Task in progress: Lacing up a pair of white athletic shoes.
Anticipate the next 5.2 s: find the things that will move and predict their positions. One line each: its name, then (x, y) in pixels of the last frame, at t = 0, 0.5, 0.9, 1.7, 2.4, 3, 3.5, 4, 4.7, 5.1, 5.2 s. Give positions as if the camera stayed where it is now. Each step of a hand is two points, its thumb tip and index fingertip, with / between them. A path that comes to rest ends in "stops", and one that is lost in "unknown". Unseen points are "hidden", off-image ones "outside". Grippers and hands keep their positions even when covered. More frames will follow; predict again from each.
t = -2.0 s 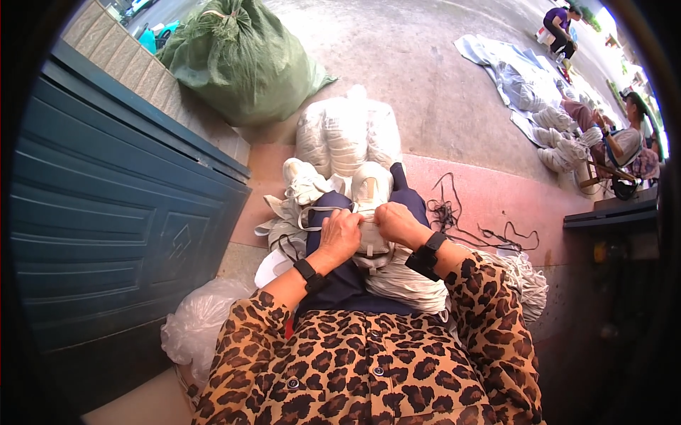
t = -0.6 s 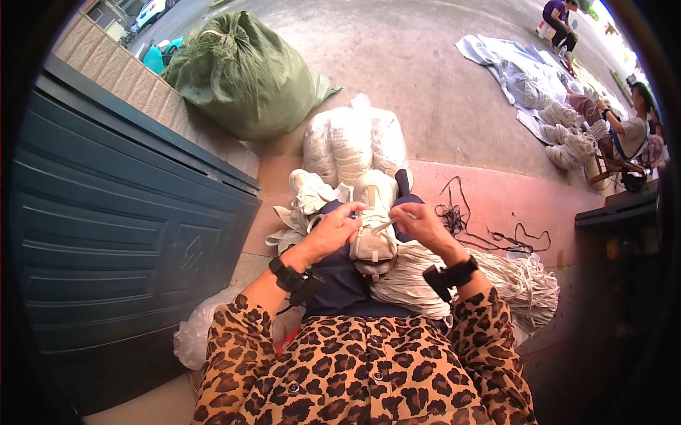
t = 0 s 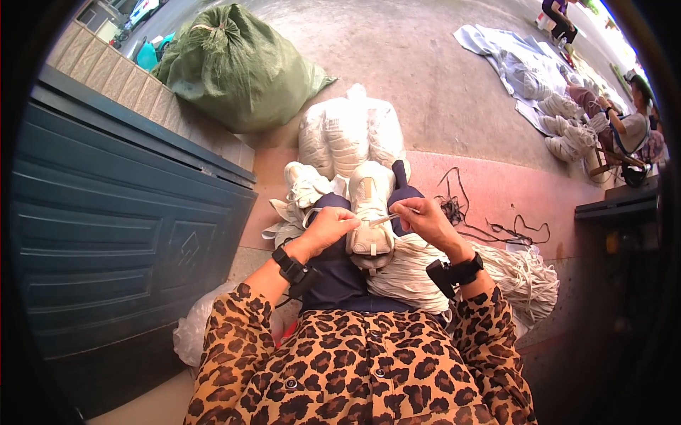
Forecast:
left hand: (358, 223)/(357, 224) (357, 223)/(357, 228) (360, 221)/(359, 225) (362, 223)/(359, 220) (373, 220)/(368, 216) (369, 219)/(369, 220) (368, 212)/(367, 219) (252, 188)/(258, 190) (344, 231)/(344, 235) (347, 230)/(346, 229) (346, 230)/(345, 229)
right hand: (396, 208)/(393, 215) (391, 208)/(389, 217) (387, 211)/(384, 217) (384, 213)/(382, 217) (366, 208)/(367, 213) (380, 212)/(383, 201) (379, 226)/(381, 222) (515, 228)/(513, 225) (397, 234)/(395, 234) (396, 228)/(396, 224) (395, 227)/(395, 223)

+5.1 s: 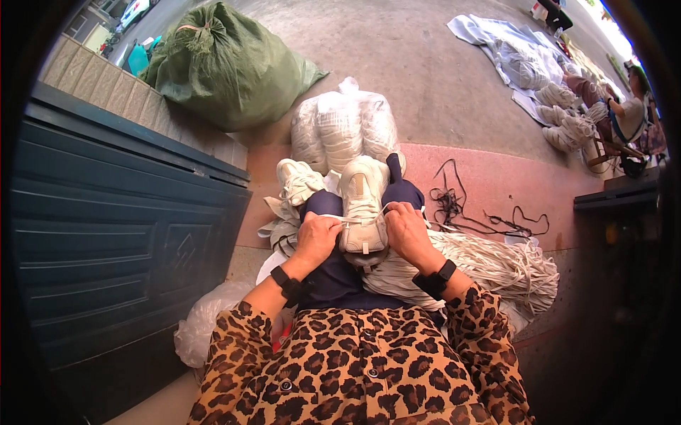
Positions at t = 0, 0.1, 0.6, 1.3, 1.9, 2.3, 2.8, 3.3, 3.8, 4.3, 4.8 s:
white shoelace: (363, 219) (363, 219) (363, 216) (381, 211) (368, 206) (376, 224) (361, 215) stops
left hand: (340, 227)/(339, 226) (339, 227)/(338, 226) (343, 223)/(340, 222) (369, 202)/(369, 192) (375, 182)/(372, 175) (354, 196)/(356, 182) (343, 213)/(342, 197) (365, 209)/(366, 199) (222, 147)/(222, 151) (341, 223)/(343, 231) (339, 231)/(336, 231)
right hand: (390, 223)/(390, 220) (389, 223)/(389, 219) (386, 222)/(387, 217) (381, 229)/(381, 222) (377, 221)/(373, 213) (580, 153)/(566, 160) (355, 231)/(359, 229) (561, 103)/(556, 147) (487, 150)/(482, 157) (393, 224)/(391, 225) (386, 228)/(385, 226)

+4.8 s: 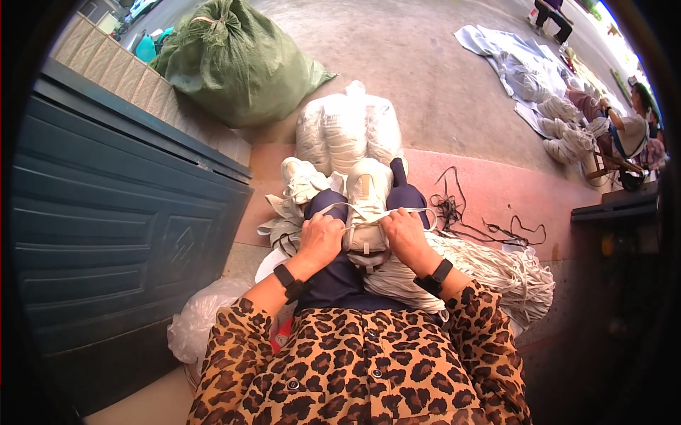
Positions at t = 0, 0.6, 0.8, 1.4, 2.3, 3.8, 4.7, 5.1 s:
left hand: (342, 231)/(340, 230) (342, 228)/(341, 229) (347, 229)/(343, 229) (349, 235)/(345, 232) (383, 216)/(379, 212) (339, 224)/(338, 220) (326, 217)/(327, 219) (336, 236)/(337, 233)
right hand: (389, 230)/(388, 228) (388, 227)/(393, 225) (388, 227)/(394, 226) (388, 229)/(393, 228) (413, 208)/(411, 203) (473, 196)/(466, 213) (400, 235)/(399, 235) (393, 228)/(394, 229)

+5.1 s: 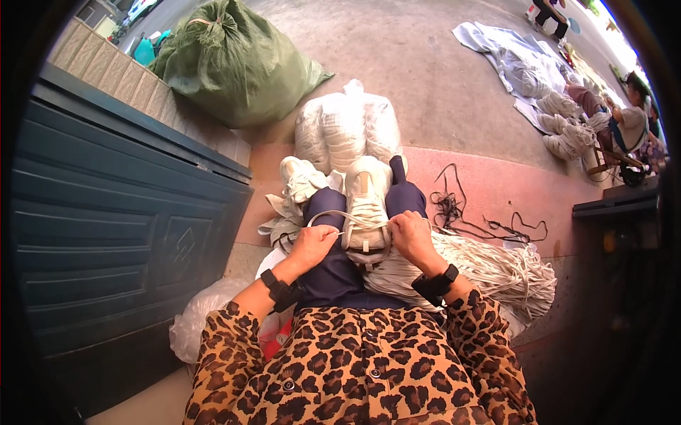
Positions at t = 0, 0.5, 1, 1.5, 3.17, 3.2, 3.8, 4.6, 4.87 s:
white athletic shoe: (366, 210) (366, 210) (366, 209) (366, 211) (358, 194) stops
white shoelace: (366, 222) (363, 222) (363, 221) (363, 220) (269, 250) (269, 250) (269, 250) (269, 250) hidden
white athletic shoe: hidden hidden hidden hidden (272, 270) (267, 266) (313, 169) (310, 209) (374, 241)
white shoelace: hidden hidden hidden hidden (461, 199) (448, 209) (332, 197) hidden hidden
white visor cap: (271, 265) (271, 265) (271, 265) (271, 265) (228, 233) (221, 229) (245, 259) (269, 269) (278, 273)
left hand: (335, 234)/(335, 231) (342, 228)/(340, 230) (350, 237)/(344, 235) (357, 228)/(355, 228) (219, 232)/(221, 224) (212, 224)/(215, 215) (247, 215)/(244, 206) (274, 205)/(275, 199) (331, 244)/(328, 236)
right hand: (391, 225)/(392, 226) (390, 226)/(393, 225) (386, 233)/(389, 227) (382, 228)/(381, 225) (449, 175)/(441, 177) (429, 179)/(422, 175) (311, 183)/(320, 184) (317, 216)/(319, 218) (385, 247)/(372, 236)

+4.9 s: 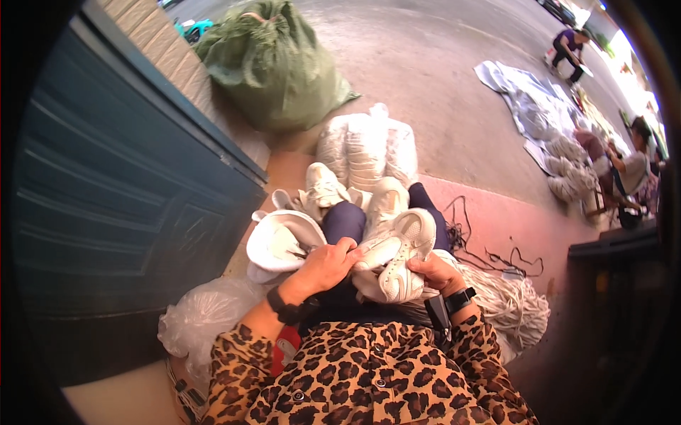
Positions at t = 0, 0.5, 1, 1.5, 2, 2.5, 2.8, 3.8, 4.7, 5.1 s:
white athletic shoe: (396, 255) (398, 241) (392, 237) (394, 232) (394, 235) (394, 233) (393, 235) (394, 231) stops
left hand: (356, 253)/(352, 246) (373, 260)/(372, 234) (378, 259)/(381, 234) (368, 243)/(380, 223) (366, 240)/(372, 232) (370, 226)/(375, 214) (381, 227)/(372, 233) (367, 234)/(365, 227) (360, 235)/(371, 205) (368, 238)/(369, 214)
right hand: (407, 261)/(393, 250) (452, 245)/(452, 245) (392, 273)/(408, 263) (405, 256)/(413, 245) (404, 261)/(408, 251) (407, 265)/(408, 245) (407, 261)/(409, 242) (412, 253)/(414, 234) (396, 242)/(396, 227) (394, 244)/(392, 232)

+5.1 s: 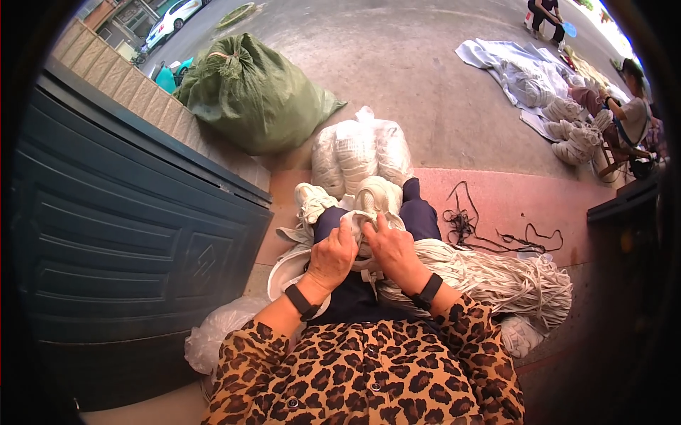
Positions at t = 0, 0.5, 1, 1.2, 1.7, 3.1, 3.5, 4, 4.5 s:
white shoelace: hidden hidden hidden hidden hidden hidden hidden (471, 173) (410, 229)
left hand: (348, 238)/(343, 215) (357, 250)/(359, 235) (359, 255)/(364, 243) (358, 255)/(364, 246) (357, 224)/(354, 224) (363, 243)/(350, 236) (358, 245)/(351, 239) (357, 231)/(354, 222) (367, 231)/(363, 236)
right hand: (378, 240)/(373, 229) (378, 235)/(376, 228) (380, 240)/(380, 235) (381, 246)/(380, 241) (385, 240)/(389, 232) (386, 248)/(393, 233) (384, 250)/(390, 236) (471, 189)/(459, 176) (414, 233)/(409, 229)

